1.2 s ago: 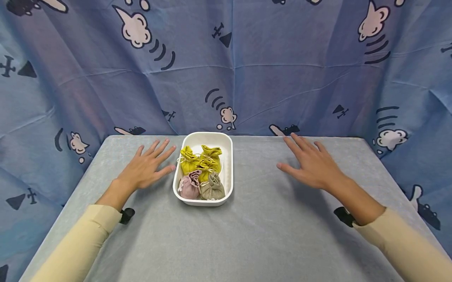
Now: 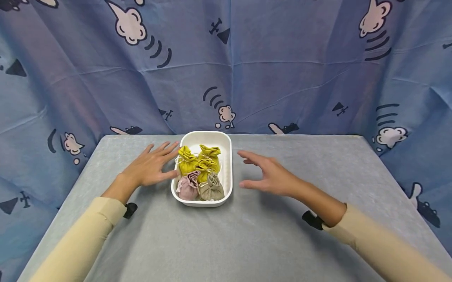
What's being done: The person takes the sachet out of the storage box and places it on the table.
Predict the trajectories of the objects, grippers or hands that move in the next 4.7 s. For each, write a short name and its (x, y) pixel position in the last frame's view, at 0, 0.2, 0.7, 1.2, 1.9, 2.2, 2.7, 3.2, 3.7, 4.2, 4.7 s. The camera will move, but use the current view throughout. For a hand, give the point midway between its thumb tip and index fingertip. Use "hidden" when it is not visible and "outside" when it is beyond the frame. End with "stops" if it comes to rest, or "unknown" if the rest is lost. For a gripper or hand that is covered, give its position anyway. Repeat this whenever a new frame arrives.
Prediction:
gray-beige drawstring sachet: (211, 189) (211, 189) (211, 189) (211, 189) (211, 189) (209, 188) (210, 187) (215, 183) (224, 172) (254, 164) (270, 158)
right hand: (246, 168) (239, 170) (225, 175) (217, 177) (213, 181) (213, 181) (215, 179) (220, 172) (234, 160) (261, 151) (279, 145)

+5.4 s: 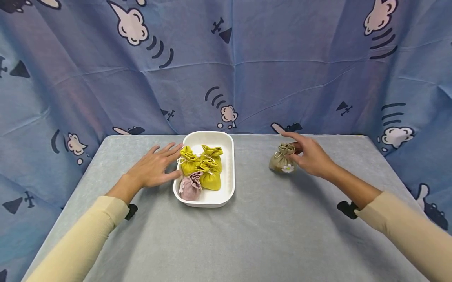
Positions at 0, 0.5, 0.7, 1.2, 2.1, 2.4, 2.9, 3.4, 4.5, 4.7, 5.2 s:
right hand: (291, 145) (294, 149) (294, 149) (288, 144) (246, 159) (232, 163) (219, 172) (209, 176) (195, 180) stops

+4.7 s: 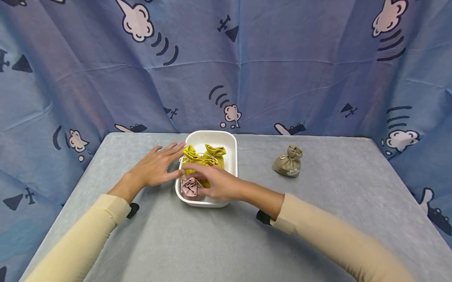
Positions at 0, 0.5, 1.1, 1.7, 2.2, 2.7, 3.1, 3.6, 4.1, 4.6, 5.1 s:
pink drawstring sachet: (191, 188) (191, 189) (192, 190) (193, 190) (194, 188) (199, 179) (204, 173) (224, 164) (243, 160) (255, 160) (259, 164)
right hand: (198, 180) (197, 180) (199, 183) (199, 182) (198, 176) (202, 166) (208, 160) (228, 150) (247, 146) (258, 148) (264, 152)

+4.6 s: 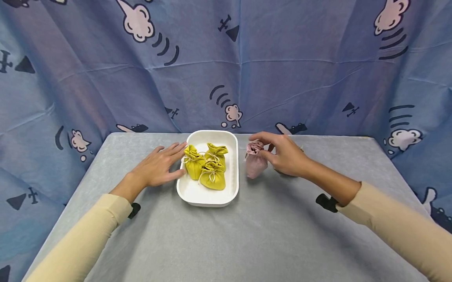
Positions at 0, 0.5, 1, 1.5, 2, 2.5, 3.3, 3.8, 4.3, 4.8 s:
pink drawstring sachet: (256, 160) (260, 164) (262, 166) (260, 167) (266, 167) (274, 167) stops
right hand: (259, 148) (265, 151) (267, 155) (262, 154) (245, 158) (229, 164) (214, 167) (211, 170) (213, 174) (213, 178)

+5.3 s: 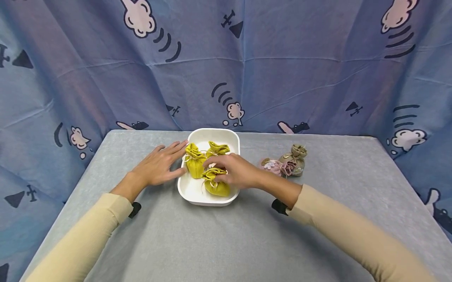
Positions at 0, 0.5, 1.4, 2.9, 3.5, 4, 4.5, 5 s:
yellow drawstring sachet: (217, 182) (221, 176) (230, 165) (258, 156) (253, 161) (252, 164) stops
right hand: (216, 176) (219, 166) (232, 155) (260, 141) (256, 145) (257, 147) (256, 146) (240, 146)

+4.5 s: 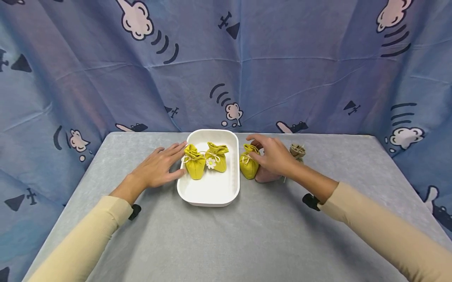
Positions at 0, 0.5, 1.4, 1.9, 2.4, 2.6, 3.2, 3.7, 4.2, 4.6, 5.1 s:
yellow drawstring sachet: (218, 157) (218, 157) (218, 157) (215, 156) (214, 157) (213, 158) (216, 161) (218, 157) (223, 151) (230, 147) (247, 148)
right hand: (255, 146) (239, 146) (220, 148) (218, 149) (218, 150) (218, 150) (219, 148) (219, 142) (223, 138) (229, 132) (245, 131)

